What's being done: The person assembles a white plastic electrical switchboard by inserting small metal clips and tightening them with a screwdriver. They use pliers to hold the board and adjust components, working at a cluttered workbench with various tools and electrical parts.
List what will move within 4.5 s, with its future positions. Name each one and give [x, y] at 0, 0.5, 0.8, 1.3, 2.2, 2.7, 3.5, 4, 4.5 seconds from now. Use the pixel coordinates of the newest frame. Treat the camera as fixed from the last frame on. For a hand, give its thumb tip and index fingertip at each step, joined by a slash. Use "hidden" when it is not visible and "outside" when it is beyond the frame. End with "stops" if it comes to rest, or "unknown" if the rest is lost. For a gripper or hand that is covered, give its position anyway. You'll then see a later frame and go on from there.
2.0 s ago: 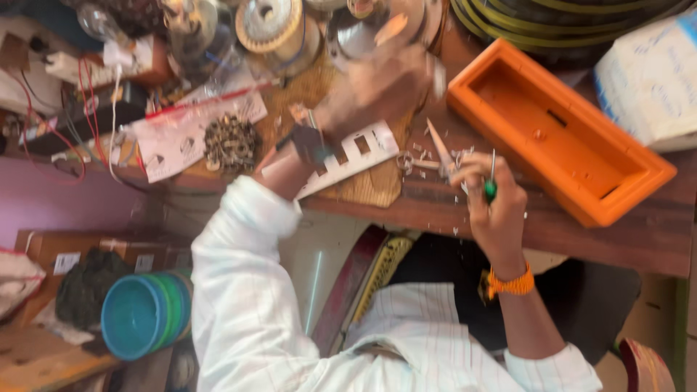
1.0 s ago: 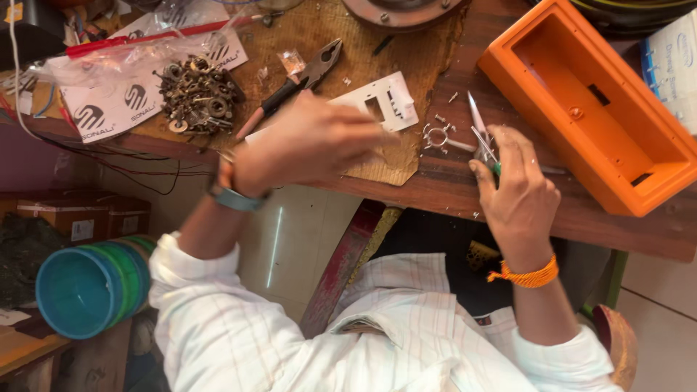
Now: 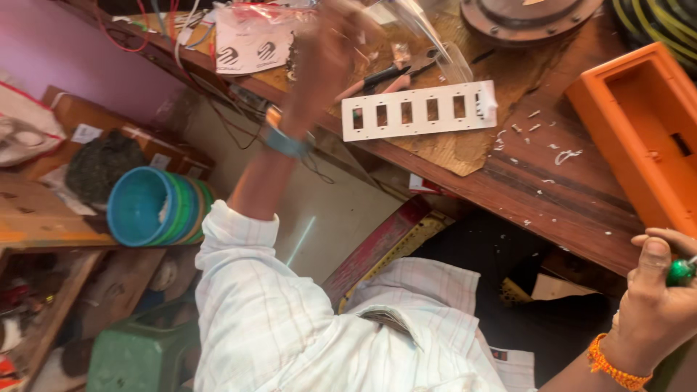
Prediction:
green-handled screwdriver: [681, 270] [637, 249] [584, 158] [588, 139] [603, 175] [612, 198] [588, 185] [589, 178] [585, 188]
metal scissors: [425, 33] [347, 9] stops
small metal screw: [516, 128] [516, 128] [516, 128] [516, 128] [545, 124] [573, 166] [566, 164] stops
left hand: [351, 26]/[356, 20] [318, 20]/[312, 9] [455, 56]/[449, 55] [482, 71]/[481, 68] [461, 146]/[467, 146] [563, 182]/[574, 156] [550, 169]/[561, 157] [545, 166]/[560, 156] [544, 166]/[556, 155]
right hand: [650, 237]/[647, 238] [611, 230]/[609, 229] [574, 150]/[568, 140] [577, 131]/[578, 124] [566, 125]/[543, 116] [584, 175]/[575, 174] [574, 159]/[548, 177] [574, 167]/[553, 174] [566, 164]/[551, 171]

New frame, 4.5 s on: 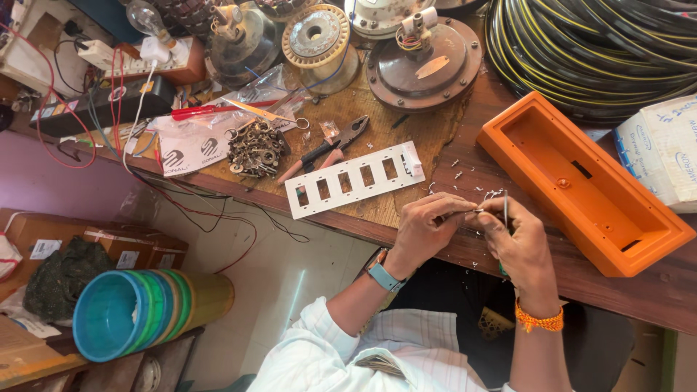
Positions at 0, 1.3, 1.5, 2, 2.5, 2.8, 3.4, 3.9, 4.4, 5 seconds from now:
green-handled screwdriver: [505, 226] [503, 224] [505, 223] [508, 222] [510, 220] [514, 219] [515, 218] [516, 217] [526, 228] [516, 230]
small metal screw: [476, 210] hidden hidden hidden hidden hidden hidden hidden hidden [493, 207]
left hand: [466, 214]/[472, 204] [470, 213]/[475, 200] [478, 208]/[473, 202] [488, 206]/[476, 204] [488, 202]/[482, 196] [485, 210]/[480, 201] [490, 191]/[484, 205] [488, 203]/[477, 207] [474, 197]/[469, 197] [418, 144]/[408, 147]
right hand: [484, 210]/[476, 215] [484, 206]/[477, 218] [484, 208]/[478, 217] [493, 204]/[485, 215] [492, 202]/[483, 211] [498, 201]/[488, 211] [493, 202]/[489, 207] [495, 201]/[491, 205] [509, 202]/[510, 209] [501, 205]/[502, 212]

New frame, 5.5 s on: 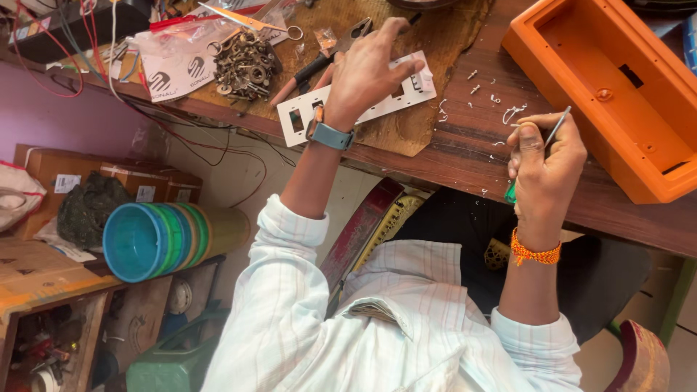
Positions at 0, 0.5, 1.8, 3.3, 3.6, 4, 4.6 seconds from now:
white plastic switchboard plate: [354, 101] [362, 120] [394, 179] [400, 165] [392, 165] [399, 183] [397, 184]
green-handled screwdriver: [540, 152] [540, 153] [465, 134] [446, 121] [443, 119] [440, 121] [444, 125]
left hand: [421, 66]/[399, 22] [416, 91]/[416, 52] [419, 132]/[414, 97] [405, 123]/[415, 101] [402, 125]/[411, 100] [391, 122]/[410, 109] [409, 127]/[418, 106]
right hand: [523, 121]/[523, 129] [524, 122]/[523, 130] [447, 120]/[456, 121] [406, 126]/[412, 114] [408, 126]/[411, 114] [410, 130]/[412, 123] [410, 123]/[412, 118]

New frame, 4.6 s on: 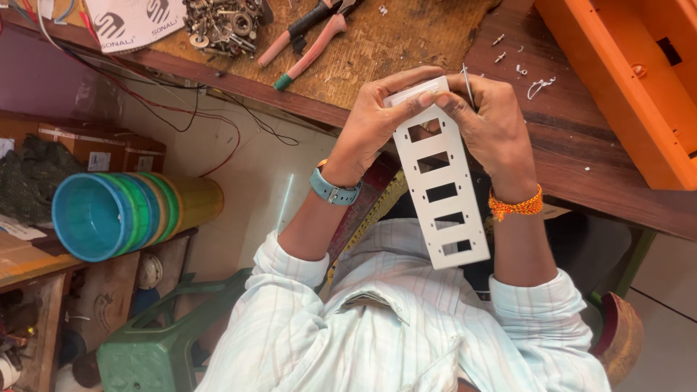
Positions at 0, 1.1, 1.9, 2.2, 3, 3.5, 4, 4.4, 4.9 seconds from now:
white plastic switchboard plate: [438, 176] [439, 175] [443, 177] [431, 172] [468, 154] [467, 147] [466, 156] stops
green-handled screwdriver: [472, 98] [478, 100] [477, 99] [472, 113] [509, 100] [505, 110] [505, 128] [501, 124] [521, 148]
left hand: [432, 100]/[439, 74] [438, 101]/[442, 82] [438, 107]/[444, 79] [437, 95]/[445, 74] [461, 112]/[466, 81] [463, 113]/[470, 86] [462, 133]/[475, 98] [471, 128]/[484, 97] [467, 125]/[477, 99]
right hand: [433, 96]/[432, 89] [442, 99]/[444, 95] [438, 96]/[438, 95] [437, 117]/[436, 86] [467, 102]/[467, 99] [466, 101]/[469, 101] [470, 120]/[477, 103] [454, 123]/[477, 123] [471, 140]/[492, 111]

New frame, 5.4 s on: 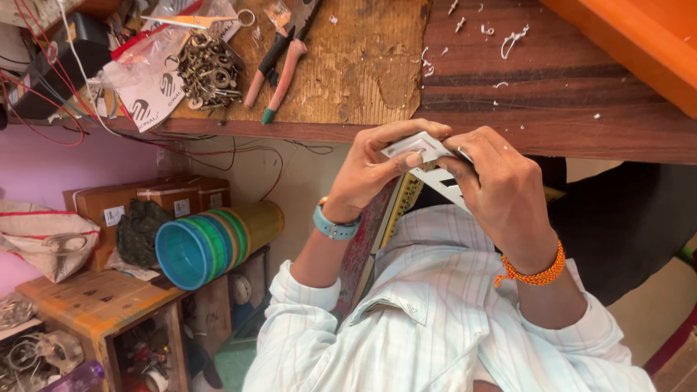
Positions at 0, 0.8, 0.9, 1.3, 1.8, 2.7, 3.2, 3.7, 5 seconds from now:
white plastic switchboard plate: [432, 172] [424, 179] [428, 176] [335, 203] [389, 211] [371, 192] [421, 192] [427, 208] [421, 210]
green-handled screwdriver: [467, 158] [501, 208] [504, 207] [535, 136] [481, 41] [541, 87] [501, 100] [497, 117] [499, 112]
left hand: [422, 159]/[439, 134] [369, 123]/[371, 92] [370, 118]/[372, 89] [329, 101]/[347, 81] [425, 107]/[449, 106] [410, 75]/[421, 54] [418, 80]/[424, 68] [426, 88]/[426, 83] [431, 85]/[432, 81]
right hand: [442, 156]/[450, 144] [470, 205]/[474, 186] [468, 203]/[474, 187] [473, 137]/[484, 123] [494, 40]/[490, 39] [474, 80]/[475, 75] [444, 96]/[446, 85] [439, 100]/[451, 90] [436, 107]/[452, 97]

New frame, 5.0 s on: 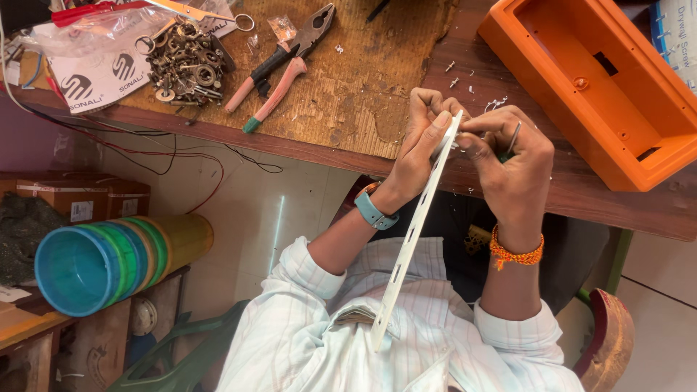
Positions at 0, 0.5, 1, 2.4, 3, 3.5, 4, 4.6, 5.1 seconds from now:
white plastic switchboard plate: [415, 229] [406, 215] [415, 215] [419, 216] [418, 215] [417, 213] [413, 216] [487, 200] [434, 218]
green-handled screwdriver: [509, 149] [502, 152] [510, 137] [496, 134] hidden hidden hidden hidden [691, 261]
left hand: [443, 115]/[442, 112] [438, 106]/[437, 108] [439, 105]/[437, 105] [440, 104]/[436, 104] [442, 103]/[435, 106] [441, 106]/[435, 106] [442, 103]/[434, 105] [420, 94]/[424, 72] [423, 129]/[436, 100]
right hand: [456, 135]/[466, 129] [460, 132]/[472, 114] [454, 127]/[463, 118] [455, 115]/[469, 114] [499, 130]/[473, 121] [499, 139]/[471, 123] [495, 135]/[471, 120] [540, 123]/[535, 115] [693, 272]/[682, 247]

